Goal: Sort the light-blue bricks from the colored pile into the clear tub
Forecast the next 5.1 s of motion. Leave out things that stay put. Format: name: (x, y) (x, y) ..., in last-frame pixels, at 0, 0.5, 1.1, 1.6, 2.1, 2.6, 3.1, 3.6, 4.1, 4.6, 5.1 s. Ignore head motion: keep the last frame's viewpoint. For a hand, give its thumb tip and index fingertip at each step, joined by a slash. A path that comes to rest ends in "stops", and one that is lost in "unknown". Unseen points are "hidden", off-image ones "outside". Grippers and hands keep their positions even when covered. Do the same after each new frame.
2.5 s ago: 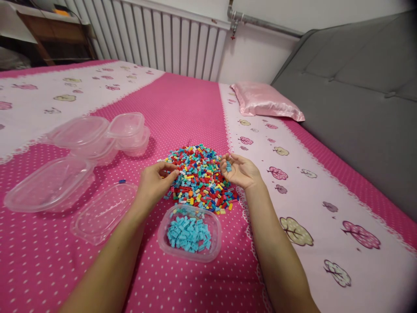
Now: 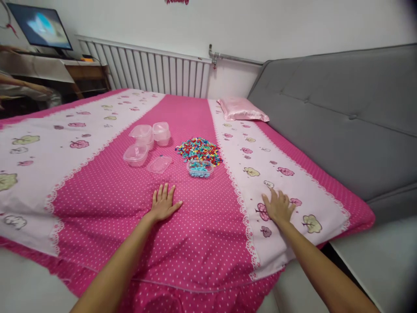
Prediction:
clear tub with light-blue bricks: (200, 170) (200, 170) (199, 170) (203, 174) (193, 187) (200, 173) stops
left hand: (180, 201)/(173, 187) (181, 196)/(173, 180) (200, 175)/(194, 160) (201, 180)/(197, 162) (187, 191)/(192, 173) (199, 178)/(194, 163) stops
right hand: (265, 195)/(272, 190) (259, 189)/(271, 185) (202, 165)/(205, 150) (201, 143)/(198, 136) (186, 167)/(180, 168) (202, 147)/(198, 147) (213, 151)/(212, 150) (209, 160)/(209, 161) (204, 155)/(203, 156) (209, 161)/(206, 157) (208, 159)/(207, 159)

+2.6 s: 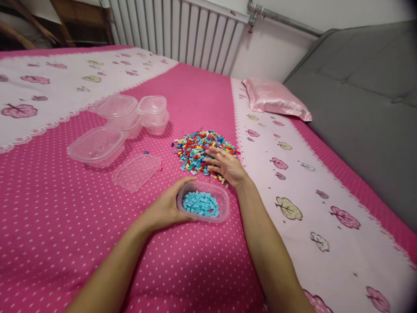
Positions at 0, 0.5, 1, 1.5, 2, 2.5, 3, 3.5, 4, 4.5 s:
left hand: (200, 219)/(195, 179) (200, 218)/(203, 175) (203, 214)/(201, 181) (202, 214)/(199, 180) (202, 213)/(199, 180) (201, 214)/(199, 181) (200, 209)/(195, 174) stops
right hand: (214, 153)/(208, 149) (233, 162)/(230, 159) (222, 174)/(221, 174) (217, 174)/(215, 173) (221, 174)/(217, 166) (220, 171)/(218, 169) (217, 182)/(212, 173) (238, 171)/(232, 166) (232, 171)/(229, 166) (233, 164)/(229, 162)

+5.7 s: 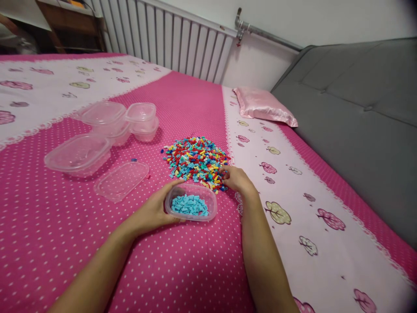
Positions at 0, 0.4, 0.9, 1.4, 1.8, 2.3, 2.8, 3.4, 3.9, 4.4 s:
right hand: (225, 182)/(218, 173) (224, 183)/(218, 173) (222, 176)/(217, 164) (223, 171)/(218, 162) (217, 179)/(212, 174) (218, 162)/(219, 159) (204, 172)/(204, 170) (214, 169)/(215, 166) (200, 182)/(198, 178) (211, 158)/(214, 162)

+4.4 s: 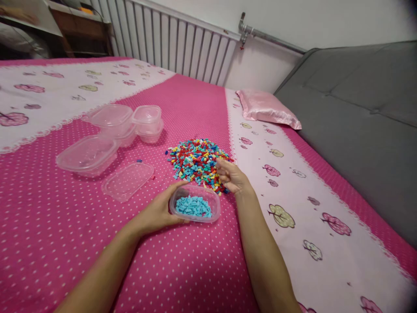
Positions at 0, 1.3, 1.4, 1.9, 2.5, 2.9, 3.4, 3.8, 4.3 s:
right hand: (215, 159)/(218, 164) (225, 157)/(231, 161) (226, 157)/(231, 161) (226, 159)/(229, 159) (219, 168)/(219, 166) (227, 158)/(229, 163) (225, 159)/(225, 160) (217, 166)/(218, 163) (217, 166)/(216, 166)

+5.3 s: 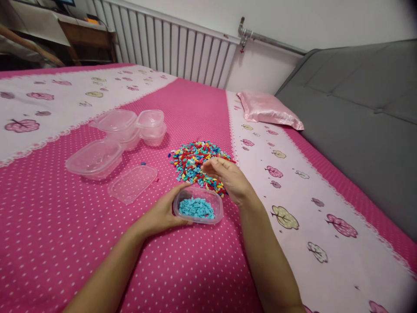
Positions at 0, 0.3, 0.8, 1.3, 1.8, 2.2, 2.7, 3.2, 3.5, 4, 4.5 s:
left hand: (194, 221)/(192, 185) (192, 228)/(191, 188) (191, 231)/(193, 192) (191, 231)/(193, 192) (193, 220)/(189, 183) stops
right hand: (210, 160)/(204, 167) (206, 183)/(196, 179) (200, 191)/(195, 186) (203, 191)/(197, 188) (218, 163)/(220, 160) (222, 163)/(222, 157) (216, 165)/(216, 158) (202, 178)/(199, 177) (204, 187)/(196, 183) (216, 191)/(224, 172) unknown

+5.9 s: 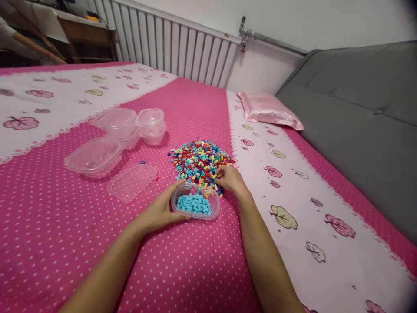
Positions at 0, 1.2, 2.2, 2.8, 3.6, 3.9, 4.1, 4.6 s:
right hand: (217, 181)/(215, 176) (219, 180)/(217, 176) (230, 187)/(226, 181) (221, 185)/(217, 183) (219, 181)/(214, 179) (215, 189)/(210, 185) (214, 188)/(209, 186) (215, 182)/(214, 183)

